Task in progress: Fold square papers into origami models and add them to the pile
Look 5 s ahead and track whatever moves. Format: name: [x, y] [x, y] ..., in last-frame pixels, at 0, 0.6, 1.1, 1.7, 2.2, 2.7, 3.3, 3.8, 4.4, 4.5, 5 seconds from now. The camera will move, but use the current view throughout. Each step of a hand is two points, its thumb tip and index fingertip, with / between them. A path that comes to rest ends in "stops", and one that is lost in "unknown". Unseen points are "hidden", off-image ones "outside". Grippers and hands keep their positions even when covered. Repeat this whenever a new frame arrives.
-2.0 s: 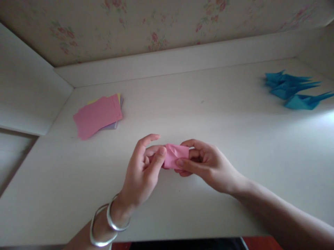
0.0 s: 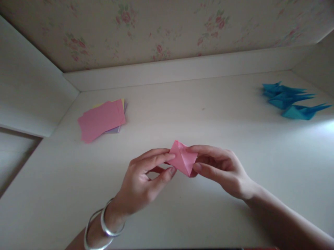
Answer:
folded pink origami paper: [182, 158] [181, 159] [179, 161] [183, 168] [184, 166] [183, 162] [183, 159] [182, 163] [185, 161] [186, 159] [183, 160]
left hand: [172, 171]/[178, 158] [173, 169]/[177, 157] [171, 168]/[180, 159] [174, 172]/[184, 165] [175, 169]/[184, 160] [175, 166]/[181, 155] [170, 165]/[178, 161] [162, 165]/[174, 164] [171, 163]/[175, 159] [171, 163]/[175, 159] [167, 168]/[174, 168]
right hand: [194, 166]/[185, 152] [190, 162]/[181, 155] [190, 164]/[182, 160] [192, 173]/[181, 170] [189, 168]/[182, 165] [188, 160]/[185, 155] [190, 166]/[188, 157] [186, 173]/[184, 150] [190, 160]/[184, 156] [191, 159]/[185, 156] [190, 159]/[184, 160]

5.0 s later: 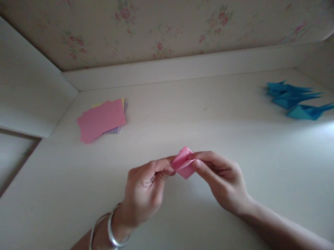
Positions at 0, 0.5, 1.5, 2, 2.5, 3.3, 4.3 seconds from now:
folded pink origami paper: [184, 162] [179, 167] [179, 166] [179, 171] [177, 172] [184, 163] [179, 159]
left hand: [168, 170]/[175, 171] [172, 166]/[179, 161] [173, 164]/[179, 158] [174, 163]/[179, 159] [172, 161]/[178, 159] [179, 165]/[184, 158] [174, 159]/[175, 157]
right hand: [192, 162]/[186, 163] [185, 167]/[180, 165] [185, 164]/[177, 161] [183, 163]/[176, 165] [179, 164]/[174, 165] [186, 153]/[181, 155] [181, 165]/[179, 160]

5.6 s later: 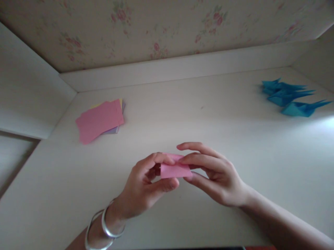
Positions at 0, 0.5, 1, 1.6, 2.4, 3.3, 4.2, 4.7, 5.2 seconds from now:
folded pink origami paper: [175, 167] [178, 157] [182, 162] [180, 156] [177, 160] [180, 158] [176, 153] [180, 164] [178, 164]
left hand: [179, 182]/[179, 164] [166, 167]/[173, 159] [172, 173]/[177, 167] [171, 167]/[174, 162] [177, 163]/[181, 159] [179, 163]/[183, 173] [172, 162]/[178, 151] [169, 166]/[175, 157] [181, 177]/[180, 157]
right hand: [187, 176]/[178, 165] [188, 166]/[184, 162] [190, 166]/[187, 166] [186, 161]/[187, 158] [182, 161]/[180, 158] [177, 160]/[182, 174] [191, 156]/[182, 149] [186, 160]/[182, 155] [183, 159]/[178, 162]

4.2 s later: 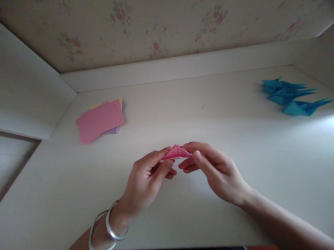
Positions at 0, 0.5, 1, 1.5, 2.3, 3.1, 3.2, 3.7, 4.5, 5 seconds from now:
folded pink origami paper: [176, 153] [180, 164] [178, 164] [178, 159] [181, 168] [179, 171] [179, 170] [179, 161] [180, 156] [178, 162]
left hand: [172, 162]/[178, 151] [169, 166]/[175, 157] [182, 177]/[180, 157] [172, 168]/[182, 152] [188, 174]/[183, 181] [185, 175]/[190, 193] [185, 173]/[190, 189] [177, 164]/[185, 178] [168, 164]/[167, 160] [169, 163]/[175, 159]
right hand: [192, 156]/[182, 149] [187, 160]/[182, 155] [184, 159]/[179, 161] [181, 165]/[176, 162] [183, 159]/[179, 169] [184, 165]/[181, 177] [184, 163]/[181, 174] [182, 164]/[188, 178] [187, 162]/[179, 150] [185, 164]/[175, 159]

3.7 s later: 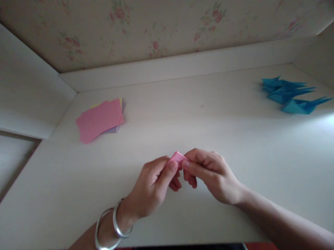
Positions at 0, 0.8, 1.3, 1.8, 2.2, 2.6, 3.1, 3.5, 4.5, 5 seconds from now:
folded pink origami paper: [178, 160] [179, 155] [177, 160] [175, 159] [175, 156] [174, 153] [174, 146] [173, 144] [181, 148] [182, 151]
left hand: [176, 163]/[184, 176] [167, 162]/[166, 158] [168, 162]/[175, 158] [163, 157]/[170, 157] [161, 155]/[168, 155] [156, 151]/[159, 150] [150, 149]/[151, 149] [150, 147]/[152, 147] [168, 154]/[166, 147] [168, 155]/[169, 153]
right hand: [181, 162]/[187, 177] [186, 160]/[178, 148] [184, 162]/[175, 158] [185, 158]/[179, 159] [189, 154]/[183, 156] [194, 150]/[188, 150] [199, 143]/[192, 148] [198, 143]/[192, 147] [197, 146]/[194, 145] [198, 145]/[195, 142]

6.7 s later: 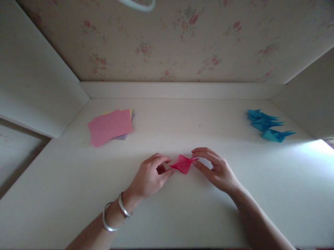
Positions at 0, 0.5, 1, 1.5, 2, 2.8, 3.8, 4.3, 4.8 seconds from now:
folded pink origami paper: [183, 164] [183, 165] [184, 162] [181, 160] [179, 162] [183, 165] [238, 155] hidden hidden
left hand: [174, 170]/[173, 163] [174, 168]/[173, 166] [166, 160]/[168, 165] [167, 158]/[166, 160] [175, 173]/[178, 165] [173, 171]/[179, 171] [171, 169]/[175, 162] [170, 167]/[175, 162] [168, 165]/[173, 159]
right hand: [195, 161]/[191, 158] [193, 165]/[189, 160] [202, 161]/[198, 163] [196, 158]/[194, 159] [194, 163]/[189, 163] [191, 168]/[182, 165] [246, 156]/[241, 156] unknown

